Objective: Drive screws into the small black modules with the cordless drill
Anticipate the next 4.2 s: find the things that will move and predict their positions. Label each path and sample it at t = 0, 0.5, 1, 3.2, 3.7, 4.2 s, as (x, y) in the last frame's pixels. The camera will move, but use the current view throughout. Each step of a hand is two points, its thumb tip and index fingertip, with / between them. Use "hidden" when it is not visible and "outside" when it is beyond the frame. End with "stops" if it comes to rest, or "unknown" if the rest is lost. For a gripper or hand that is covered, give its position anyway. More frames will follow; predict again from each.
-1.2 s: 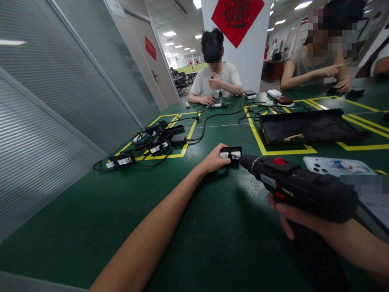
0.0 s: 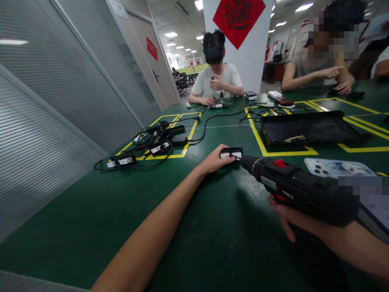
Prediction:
black and red cordless drill: (302, 192) (301, 192) (301, 192) (294, 190) stops
right hand: (279, 206)/(274, 211) (278, 205)/(273, 210) (279, 210)/(272, 209) (275, 206)/(270, 204) unknown

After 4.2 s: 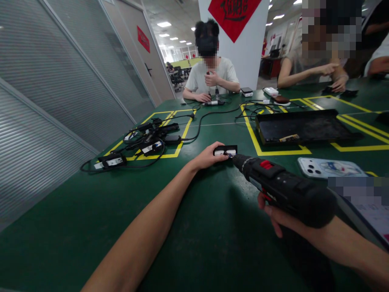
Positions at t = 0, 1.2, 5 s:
black and red cordless drill: (287, 194) (286, 190) (164, 214)
left hand: (227, 158)/(226, 149) (228, 158)/(226, 149) (180, 255)/(190, 218)
right hand: (266, 211)/(261, 208) (264, 205)/(257, 198) unknown

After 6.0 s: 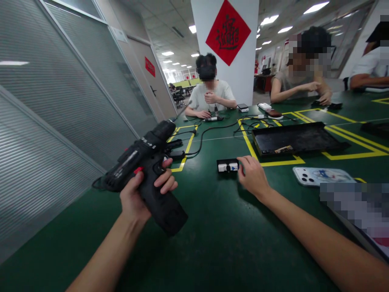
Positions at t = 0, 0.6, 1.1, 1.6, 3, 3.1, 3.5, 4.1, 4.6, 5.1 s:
black and red cordless drill: (146, 166) (182, 194) (174, 190) (178, 199) (180, 205) stops
left hand: (147, 175)/(168, 161) (188, 195)/(203, 186) (182, 197)/(197, 184) (185, 202)/(197, 198) (187, 219)/(200, 209) stops
right hand: (242, 165)/(237, 158) (236, 170)/(237, 154) stops

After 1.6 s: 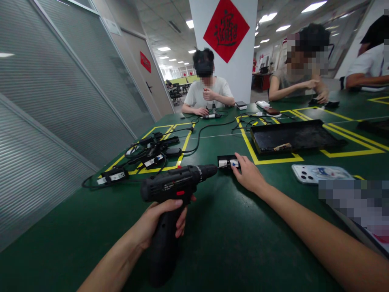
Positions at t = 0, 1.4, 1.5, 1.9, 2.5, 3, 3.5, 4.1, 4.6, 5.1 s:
left hand: (181, 201)/(194, 197) (183, 220)/(197, 208) (183, 218)/(197, 208) (183, 218)/(196, 207) (185, 217)/(197, 203) (184, 218)/(196, 206) (185, 218)/(197, 206) (186, 217)/(197, 206) (188, 216)/(198, 205) (191, 216)/(199, 202)

